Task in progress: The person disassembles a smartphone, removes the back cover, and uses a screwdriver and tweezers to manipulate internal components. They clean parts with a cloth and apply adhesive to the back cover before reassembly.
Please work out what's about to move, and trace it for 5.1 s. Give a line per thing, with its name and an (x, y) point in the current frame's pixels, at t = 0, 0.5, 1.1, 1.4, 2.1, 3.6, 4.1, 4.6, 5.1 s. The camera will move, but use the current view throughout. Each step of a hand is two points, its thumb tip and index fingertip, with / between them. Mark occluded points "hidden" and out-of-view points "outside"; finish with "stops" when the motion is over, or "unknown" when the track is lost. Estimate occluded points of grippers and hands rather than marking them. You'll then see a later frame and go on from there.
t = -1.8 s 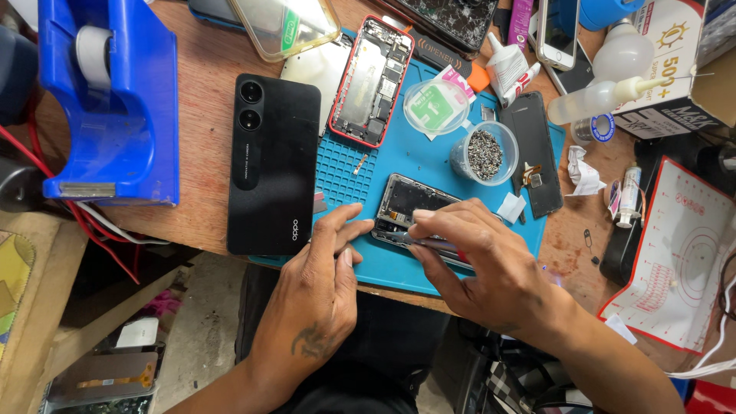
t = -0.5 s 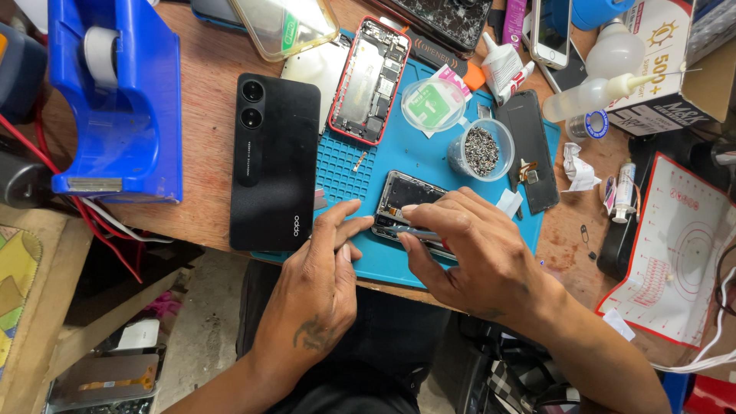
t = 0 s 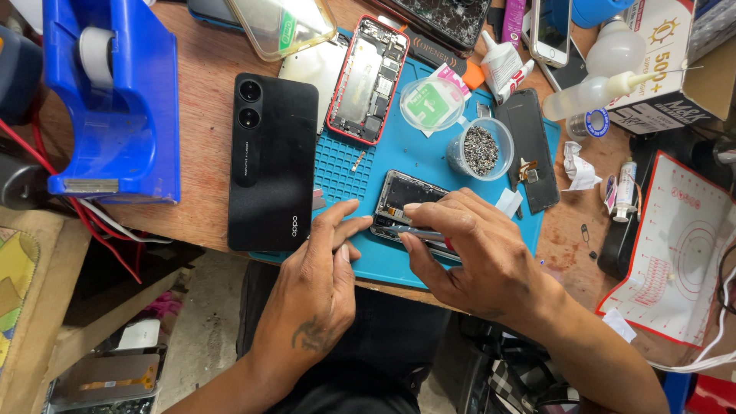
silver precision screwdriver with red cap: (421, 233) (423, 232) (433, 233) (430, 233) (423, 236) (461, 240) (459, 245) hidden hidden
left hand: (345, 253)/(350, 202) (343, 254)/(350, 201) (345, 252)/(349, 198) (344, 252)/(350, 199) (344, 252)/(350, 199) (359, 253)/(379, 196) stops
right hand: (401, 237)/(417, 206) (406, 241)/(410, 198) (416, 239)/(423, 197) (411, 239)/(420, 195) (401, 253)/(421, 205) (440, 247)/(466, 214) (437, 252)/(455, 215) (437, 258)/(445, 218) (414, 253)/(427, 237)

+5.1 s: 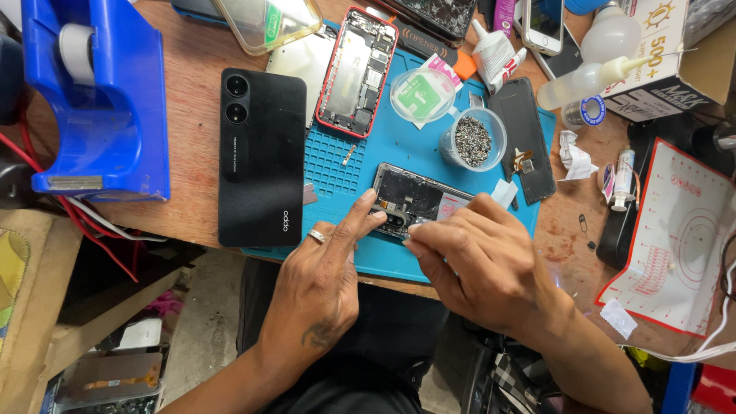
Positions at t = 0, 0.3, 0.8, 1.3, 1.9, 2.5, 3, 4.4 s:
silver precision screwdriver with red cap: hidden hidden (451, 222) (429, 216) (493, 182) (653, 161) (559, 181) (626, 184)
blue Vivo phone back cover with black inner side: (522, 140) (522, 140) (522, 140) (522, 140) (522, 140) (522, 140) (514, 138) (560, 124)
left hand: (347, 255)/(366, 188) (349, 251)/(363, 187) (342, 246)/(338, 181) (339, 248)/(344, 189) (348, 251)/(344, 189) (424, 170)/(435, 149) (472, 178)/(493, 155) (558, 193)/(536, 206)
right hand: (406, 246)/(417, 230) (407, 247)/(422, 224) (434, 231)/(464, 202) (408, 226)/(430, 195) (475, 187)/(512, 158) (650, 155)/(720, 125) (511, 201)/(552, 168) (596, 181)/(594, 193)

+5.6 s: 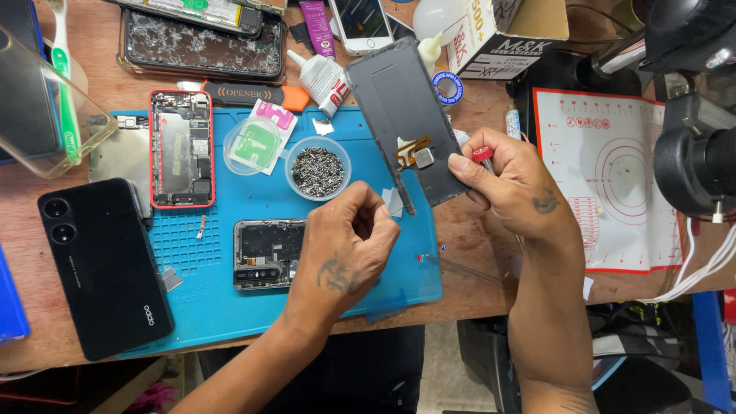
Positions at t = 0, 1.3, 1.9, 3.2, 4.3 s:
silver precision screwdriver with red cap: (483, 156) (466, 175) (464, 175) (453, 177) (460, 182)
blue Vivo phone back cover with black inner side: (405, 122) (375, 117) (380, 114) (363, 132) (362, 131)
left hand: (387, 209)/(381, 225) (385, 200)/(388, 188) (387, 183)/(321, 151) (400, 185)/(396, 187) (393, 179)/(389, 206)
right hand: (454, 161)/(463, 172) (434, 182)/(445, 176) (434, 183)/(443, 179) (424, 183)/(433, 189) (425, 186)/(436, 191)

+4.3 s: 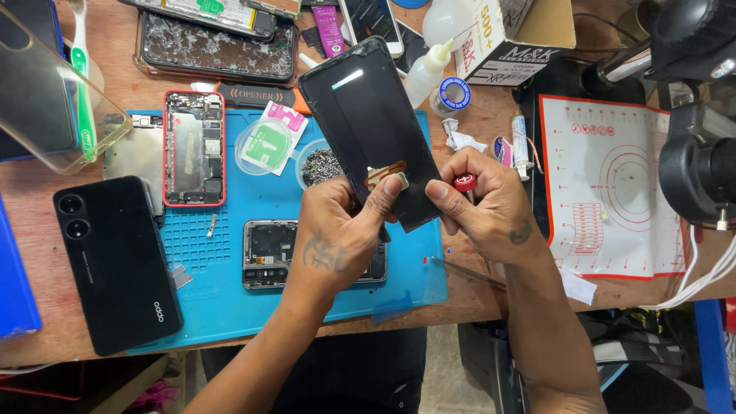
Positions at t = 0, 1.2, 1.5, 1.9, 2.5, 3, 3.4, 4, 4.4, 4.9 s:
silver precision screwdriver with red cap: (466, 185) (442, 168) (442, 187) (440, 228) stops
blue Vivo phone back cover with black inner side: (370, 133) (241, 122) (253, 165) (327, 299) (330, 284) (367, 309) (386, 301) (365, 310) (365, 311) (351, 334)
left hand: (400, 182)/(395, 208) (279, 170)/(285, 160) (237, 247)/(219, 244) (292, 324)/(281, 309) (317, 292)/(318, 272) (315, 364)/(331, 335) (344, 357)/(348, 351) (347, 376)/(343, 354) (346, 377)/(343, 358) (328, 368)/(339, 342)
right hand: (432, 189)/(443, 194) (424, 180)/(433, 162) (425, 171)/(449, 139) (353, 311)/(368, 247) (373, 277)/(374, 261) (380, 329)/(387, 334) (386, 339)/(392, 346) (369, 348)/(377, 346) (366, 349)/(368, 348) (357, 349)/(364, 327)

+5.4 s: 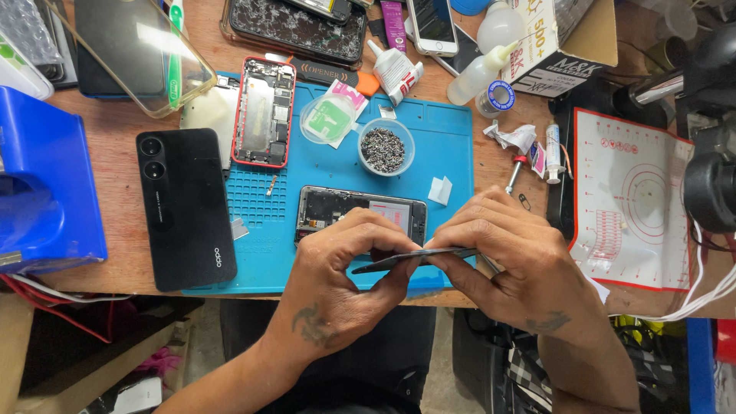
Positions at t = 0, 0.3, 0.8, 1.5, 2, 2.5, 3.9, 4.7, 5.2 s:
blue Vivo phone back cover with black inner side: (416, 256) (411, 260) (426, 230) (400, 243) (412, 270) (410, 271) (318, 231) (318, 234) (310, 229)
left hand: (417, 271)/(417, 254) (415, 270)/(410, 254) (394, 259)/(350, 199) (357, 254)/(365, 233) (381, 273)/(364, 239) (380, 275)/(359, 239) (279, 238)/(274, 230) (279, 237)/(274, 233) (271, 232)/(266, 228)
right hand: (430, 262)/(438, 242) (429, 264)/(436, 248) (428, 247)/(434, 240) (382, 316)/(408, 251) (418, 260)/(411, 229) (417, 262)/(412, 229) (227, 9)/outside unknown

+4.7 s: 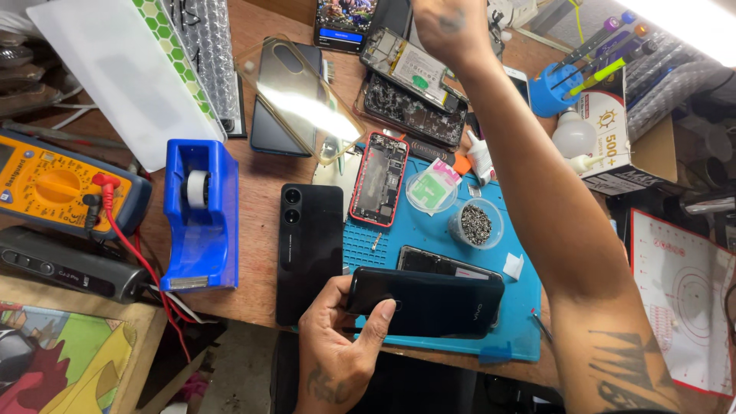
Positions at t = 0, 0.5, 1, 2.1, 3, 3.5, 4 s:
blue Vivo phone back cover with black inner side: (425, 304) (416, 297) (411, 302) (465, 315) (478, 294) (483, 289) (479, 283)
left hand: (391, 301)/(382, 295) (382, 295)/(373, 289) (381, 300)/(368, 286) (406, 335)/(405, 317) (412, 287)/(439, 274) (439, 286)/(443, 263) (443, 281)/(447, 259)

